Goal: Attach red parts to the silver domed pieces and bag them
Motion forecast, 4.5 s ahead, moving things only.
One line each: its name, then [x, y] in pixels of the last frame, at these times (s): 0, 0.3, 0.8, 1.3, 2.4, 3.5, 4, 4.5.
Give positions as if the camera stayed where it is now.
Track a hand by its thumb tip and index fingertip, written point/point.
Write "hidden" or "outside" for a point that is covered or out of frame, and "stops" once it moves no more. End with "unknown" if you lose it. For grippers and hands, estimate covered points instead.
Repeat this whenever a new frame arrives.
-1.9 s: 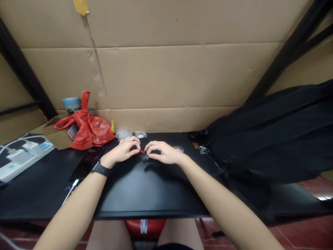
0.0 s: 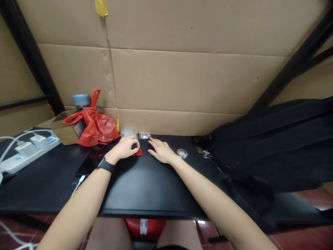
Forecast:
small clear plastic bag: [145, 135] [145, 135] [145, 135] [145, 135] [164, 146] [163, 144] [162, 148] [161, 149]
left hand: [139, 148]/[139, 149] [140, 149]/[140, 150] [143, 151]/[144, 152] [147, 152]/[148, 153] [146, 153]/[146, 155] [157, 151]/[162, 150] [156, 151]/[158, 150] [155, 152]/[155, 154]
right hand: [150, 150]/[149, 142] [149, 148]/[149, 139] [148, 147]/[148, 138] [147, 147]/[147, 140] [166, 140]/[166, 142] [162, 144]/[160, 141] [161, 148]/[161, 142] [161, 150]/[160, 142]

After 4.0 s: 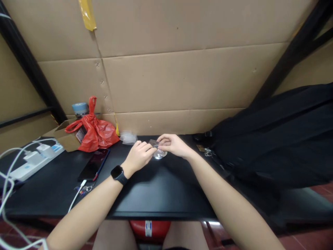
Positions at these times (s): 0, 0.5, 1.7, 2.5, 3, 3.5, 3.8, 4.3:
small clear plastic bag: [158, 149] [157, 150] [124, 139] [123, 143] [121, 147] stops
silver domed piece: hidden hidden [158, 154] [160, 153] [151, 147] [151, 145] [172, 143] [181, 152]
small red plastic pin: hidden hidden [159, 152] [162, 150] [149, 147] [146, 146] [134, 148] hidden
left hand: [152, 153]/[155, 152] [152, 154]/[152, 155] [124, 144]/[128, 142] [125, 146]/[124, 145] [149, 149]/[149, 148] [144, 145]/[144, 147] [132, 147]/[132, 148] [133, 148]/[133, 151]
right hand: [157, 149]/[157, 143] [157, 152]/[157, 143] [158, 153]/[157, 151] [160, 152]/[160, 153] [149, 147]/[151, 148] [149, 149]/[152, 143] [168, 146]/[170, 139] [180, 157]/[176, 149]

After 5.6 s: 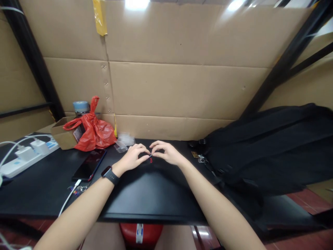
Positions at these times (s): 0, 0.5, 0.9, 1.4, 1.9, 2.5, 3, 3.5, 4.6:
silver domed piece: [151, 155] [150, 161] [175, 151] [177, 157] [176, 157] [171, 156] [171, 156] [171, 156] [170, 154]
small red plastic pin: [151, 160] [145, 157] [132, 151] [133, 153] hidden hidden hidden hidden hidden
left hand: [148, 156]/[150, 155] [143, 154]/[142, 156] [132, 149]/[132, 151] [132, 149]/[133, 152] [133, 154]/[135, 154] [123, 183]/[124, 172] [124, 183]/[125, 171] [133, 160]/[135, 159] [130, 157]/[133, 155]
right hand: [152, 155]/[152, 156] [152, 158]/[153, 158] [173, 148]/[174, 151] [173, 155]/[174, 155] [175, 161]/[174, 154] [172, 164]/[173, 152] [177, 193]/[176, 177] [172, 175]/[168, 166] [169, 158]/[168, 151]

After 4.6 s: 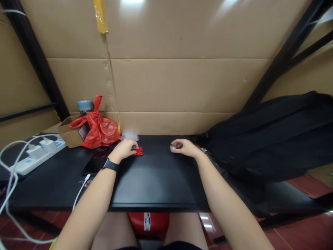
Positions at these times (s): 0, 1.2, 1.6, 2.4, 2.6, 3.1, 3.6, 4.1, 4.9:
silver domed piece: [173, 148] [155, 141] stops
small red plastic pin: [137, 149] [148, 145] [149, 141] stops
left hand: [134, 152]/[137, 150] [148, 144]/[148, 145] [151, 141]/[152, 144] [150, 142]/[151, 143] [152, 142]/[152, 142] [153, 143]/[153, 142] [152, 144]/[150, 140] [152, 143]/[150, 140] [153, 143]/[148, 137]
right hand: [173, 152]/[171, 146] [155, 147]/[154, 137] [152, 148]/[153, 137] [151, 149]/[154, 139] [152, 147]/[156, 137] [153, 149]/[156, 137] stops

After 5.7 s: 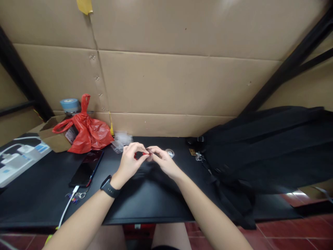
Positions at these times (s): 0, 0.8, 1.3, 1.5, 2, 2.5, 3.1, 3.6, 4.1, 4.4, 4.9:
silver domed piece: [170, 153] [170, 153] [169, 153] [169, 153] [169, 153] [164, 149] [152, 152] [149, 152] stops
silver domed piece: [150, 156] [147, 155] [152, 163] stops
small red plastic pin: [147, 154] [149, 155] [155, 161] [155, 163] [155, 163] [155, 163] hidden hidden hidden hidden hidden
small red plastic pin: hidden hidden hidden hidden [130, 154] [135, 150] [144, 153] stops
left hand: [147, 155]/[146, 153] [147, 162]/[149, 149] [128, 155]/[132, 151] [130, 154]/[132, 153] [131, 154]/[132, 154] [132, 152]/[133, 152] [143, 155]/[144, 153] [146, 153]/[147, 155] [146, 151]/[147, 154] stops
right hand: [149, 155]/[148, 158] [152, 154]/[152, 157] [155, 160]/[157, 163] [160, 156]/[159, 156] [169, 156]/[167, 153] [162, 153]/[162, 147] [152, 158]/[152, 149] [149, 161]/[149, 149] [147, 160]/[150, 151] stops

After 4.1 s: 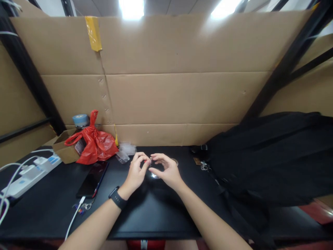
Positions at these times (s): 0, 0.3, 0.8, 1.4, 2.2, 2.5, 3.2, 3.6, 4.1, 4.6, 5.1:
small clear plastic bag: [122, 157] [122, 157] [122, 157] [122, 157] [122, 157] [122, 157] [122, 157] [122, 157] [123, 159] [157, 170] [158, 168]
silver domed piece: [151, 162] [150, 161] [151, 162] [150, 161] [149, 169] [147, 164] [150, 166] [151, 165] [157, 161] [169, 152] [169, 153]
silver domed piece: [155, 174] [155, 174] [155, 174] [155, 174] [155, 174] [155, 174] [152, 167] [153, 166] [158, 161] [170, 152] [170, 153]
small red plastic pin: hidden hidden hidden hidden hidden [159, 172] [156, 167] [155, 167] [160, 163] hidden hidden
small red plastic pin: [148, 161] [147, 161] [147, 162] [147, 162] [152, 168] [145, 163] [148, 165] [149, 165] [153, 161] [165, 151] [165, 152]
left hand: [149, 161]/[150, 164] [148, 161]/[150, 163] [147, 162]/[149, 162] [148, 162]/[149, 163] [153, 170]/[153, 168] [146, 164]/[148, 165] [148, 165]/[150, 165] [149, 165]/[150, 164] [121, 157]/[123, 156] [152, 165]/[155, 160] [153, 174]/[154, 172]
right hand: [150, 170]/[152, 161] [149, 170]/[152, 161] [149, 169]/[153, 161] [150, 167]/[152, 163] [155, 164]/[155, 168] [157, 171]/[157, 171] [152, 165]/[154, 164] [152, 169]/[152, 161] [156, 164]/[156, 157] [168, 154]/[170, 148] [169, 155]/[169, 149]

